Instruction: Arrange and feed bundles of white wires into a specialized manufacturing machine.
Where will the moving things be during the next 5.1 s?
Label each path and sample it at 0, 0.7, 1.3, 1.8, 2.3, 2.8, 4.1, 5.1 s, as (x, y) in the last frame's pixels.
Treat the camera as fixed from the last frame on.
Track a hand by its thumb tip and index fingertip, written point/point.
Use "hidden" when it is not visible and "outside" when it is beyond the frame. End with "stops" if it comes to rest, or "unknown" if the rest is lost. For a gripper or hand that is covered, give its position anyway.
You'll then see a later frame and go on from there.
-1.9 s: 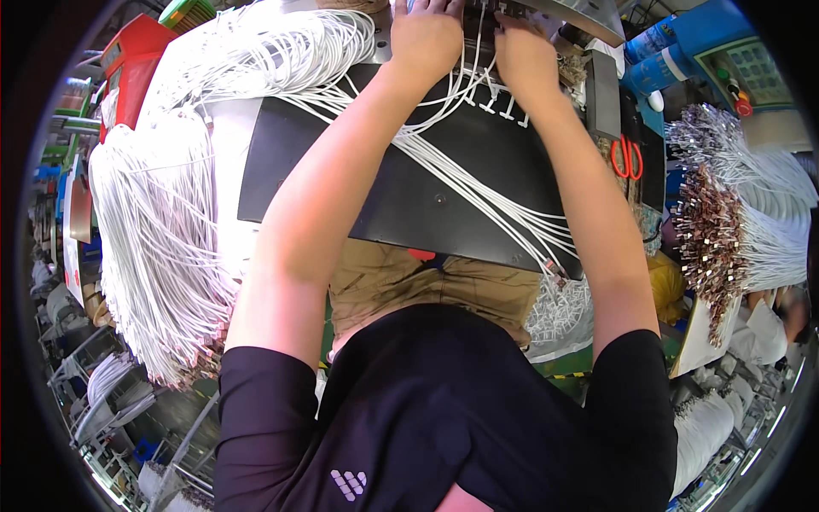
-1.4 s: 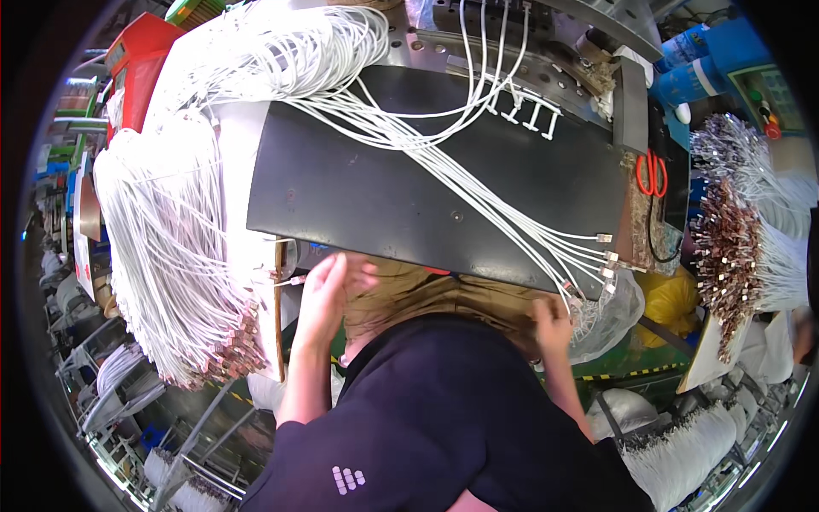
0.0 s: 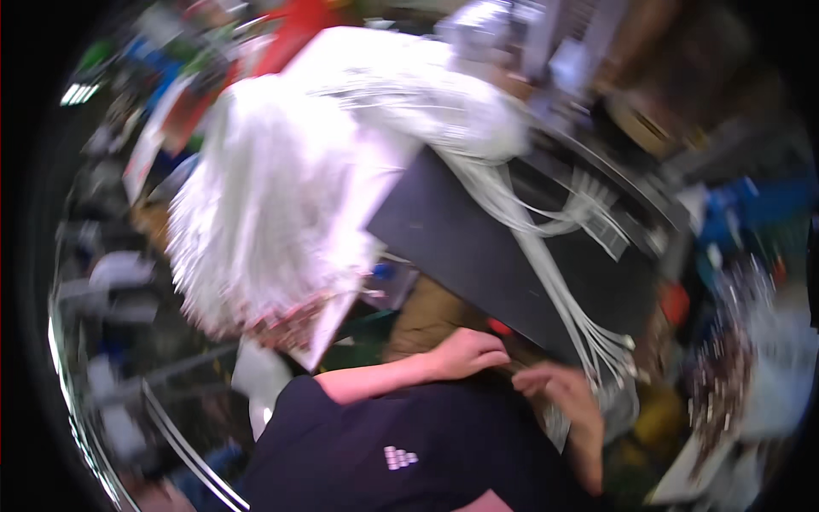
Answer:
bunch of four white cables: (553, 223) (519, 151) (547, 220) stops
bunch of four white cables: (527, 241) (527, 241) (550, 223) (456, 298) (471, 290) (480, 290) (502, 299) (503, 303)
metal connector holder bar: (615, 217) (615, 217) (615, 217) (615, 217) (615, 217) (609, 236) (622, 246) (611, 252)
white plastic sprue: (599, 228) (612, 411) hidden hidden hidden hidden hidden hidden
left hand: (509, 359)/(506, 360) (496, 175)/(497, 174) (572, 236)/(563, 234) (573, 335)/(572, 347) (585, 233)/(590, 244) (593, 245)/(589, 248) (598, 251)/(587, 258) (587, 246)/(575, 258)
right hand: (550, 377)/(528, 376) (620, 410)/(613, 410) (605, 290)/(619, 270) (589, 315)/(592, 293) (579, 299)/(577, 287) (610, 258)/(611, 236) (613, 261)/(615, 250) (606, 279)/(608, 262)

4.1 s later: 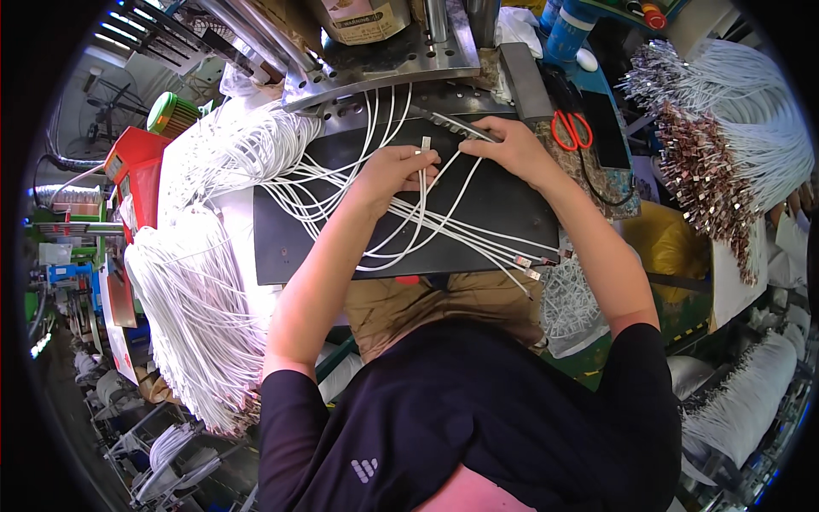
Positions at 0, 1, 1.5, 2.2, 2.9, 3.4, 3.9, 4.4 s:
bunch of four white cables: (352, 170) (352, 170) (352, 170) (360, 159) (304, 147) hidden hidden hidden
bunch of four white cables: (399, 253) (398, 257) (400, 257) (403, 259) (403, 259) (403, 259) (397, 214) (387, 169)
metal connector holder bar: (461, 128) (448, 143) (447, 140) (437, 153) (437, 153) (437, 153) (391, 99) hidden
metal connector holder bar: hidden hidden hidden hidden hidden (406, 114) (426, 123) (426, 123)
white plastic sprue: hidden hidden hidden hidden (415, 103) (411, 148) stops
left hand: (439, 151)/(440, 164) (429, 155)/(433, 172) (428, 153)/(432, 172) (375, 92)/(361, 91) (354, 152)/(367, 148) (391, 222)/(389, 208) (436, 207)/(426, 205) (408, 86)/(403, 89)
right hand: (465, 148)/(467, 136) (468, 168)/(467, 151) (466, 166)/(464, 152) (465, 106)/(462, 95) (429, 26)/(436, 13) (455, 109)/(455, 87) (451, 99)/(448, 90) (434, 28)/(440, 21)

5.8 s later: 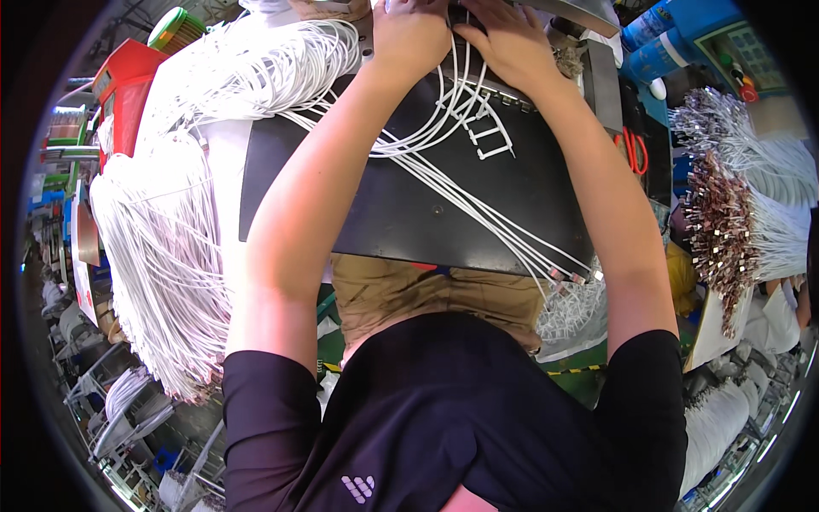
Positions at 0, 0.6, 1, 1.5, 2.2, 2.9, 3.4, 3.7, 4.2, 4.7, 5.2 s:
bunch of four white cables: (433, 132) (425, 134) (425, 134) (425, 134) (425, 134) (361, 81) (364, 158) stops
bunch of four white cables: (458, 198) (458, 198) (458, 198) (458, 198) (458, 198) (458, 198) (529, 190) (492, 140) (384, 247) (421, 238) (432, 247)
metal connector holder bar: (499, 95) (499, 95) (499, 95) (499, 95) (499, 95) (499, 95) (499, 95) (499, 95) (499, 95) (479, 92) (514, 100)
white plastic sprue: (480, 124) (480, 124) (480, 124) (480, 124) (480, 124) (629, 287) hidden hidden hidden hidden hidden
left hand: (440, 21)/outside (437, 67)/(431, 50) (330, 257)/(347, 265) (329, 250)/(339, 252) (378, 277)/(371, 266) (359, 125)/(371, 111) (513, 177)/(503, 165) (464, 135)/(440, 133) (490, 214)/(499, 226) (481, 110)/(491, 119) (508, 154)/(507, 159)
right hand: (461, 22)/outside (527, 65)/(536, 43) (545, 291)/(544, 294) (535, 287)/(540, 276) (627, 264)/(606, 268) (646, 267)/(629, 267) (570, 200)/(579, 171) (548, 165)/(544, 145) (555, 148)/(555, 129) (525, 127)/(520, 94) (544, 118)/(522, 113)

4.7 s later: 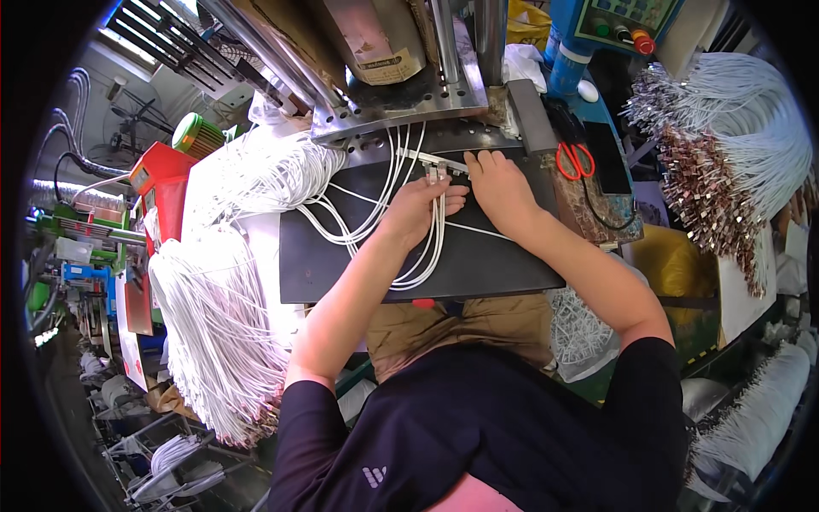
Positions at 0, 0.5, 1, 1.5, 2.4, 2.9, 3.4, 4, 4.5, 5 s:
bunch of four white cables: (362, 230) (362, 230) (362, 230) (362, 230) (362, 230) (362, 230) (382, 206) (392, 173) (384, 171) hidden
metal connector holder bar: (435, 160) (464, 157) (463, 160) (463, 168) (472, 165) (462, 181) (457, 190) stops
left hand: (439, 173)/(451, 178) (469, 201)/(472, 205) (468, 192)/(470, 200) (470, 190)/(474, 203) (455, 188)/(459, 199) (450, 184)/(454, 201) (383, 119)/(400, 131) (413, 137)/(418, 154) (413, 154)/(415, 164) (218, 193)/(215, 208)
right hand: (479, 175)/(468, 150) (492, 163)/(477, 165) (485, 175)/(477, 168) (485, 186)/(480, 173) (486, 187)/(487, 176) (481, 202)/(482, 189) (491, 164)/(487, 165) (459, 89)/(460, 75) (455, 62)/(453, 53) (452, 126)/(458, 107)

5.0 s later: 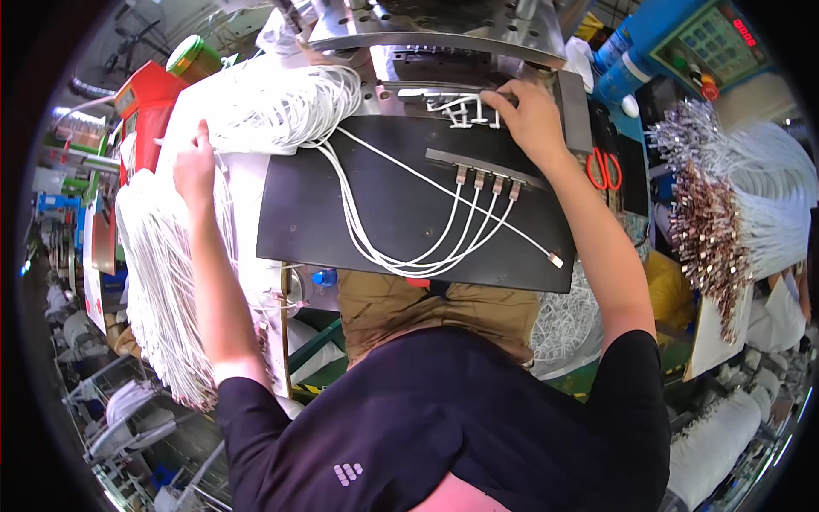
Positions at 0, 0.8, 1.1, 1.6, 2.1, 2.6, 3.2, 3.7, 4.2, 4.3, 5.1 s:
bunch of four white cables: (422, 266) (410, 184) (423, 176) (421, 175) stops
metal connector holder bar: (442, 92) (480, 120) (480, 120) (480, 120) (480, 120) (480, 120) (480, 120) (480, 120) (480, 120) (480, 120) hidden
metal connector holder bar: (484, 168) (439, 49) hidden hidden hidden hidden hidden hidden hidden hidden hidden
white plastic sprue: (466, 111) (466, 111) (466, 111) (466, 111) (466, 111) (466, 111) (466, 111) (466, 111) (536, 262) (622, 308) hidden
left hand: (204, 121)/(198, 138) (460, 155)/(441, 157) (462, 90)/(447, 100) (430, 71)/(429, 45) (426, 156)/(418, 154) (330, 267)/(340, 275) (340, 270)/(353, 279) (322, 247)/(337, 250) (297, 112)/(253, 114) (314, 91)/(271, 94) (139, 186)/(112, 210)
right hand: (489, 98)/(500, 80) (483, 46)/(485, 38) (496, 29)/(505, 29) (446, 68)/(458, 44) (565, 137)/(569, 119) (520, 300)/(516, 298) (540, 290)/(534, 295) (496, 266)/(480, 269) (586, 246)/(570, 257) (626, 274)/(612, 284) (546, 195)/(542, 178)

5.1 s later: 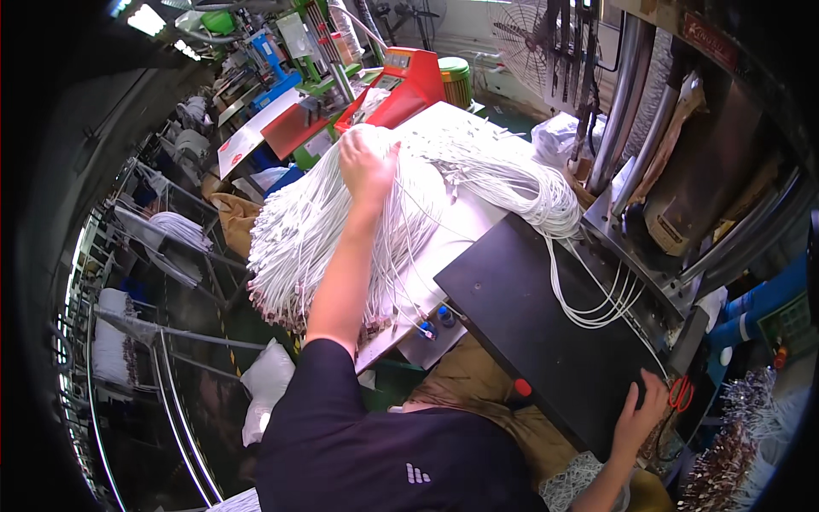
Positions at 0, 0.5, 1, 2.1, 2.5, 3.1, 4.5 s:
thick bundle of white cables: (365, 160) (307, 152) (204, 48) (536, 64) (508, 164) (523, 286) (552, 315)
left hand: (394, 142)/(357, 130) (297, 113)/(308, 119) (99, 62)/outside outside/(502, 8) (451, 52)/(465, 72) (449, 288)/(441, 281) (594, 334)/(599, 324)
right hand: (641, 385)/(646, 373) (620, 416)/(617, 408) (496, 388)/(527, 292) (568, 468)/(540, 374) (551, 362)/(542, 329) (575, 426)/(571, 404) (619, 386)/(628, 388)

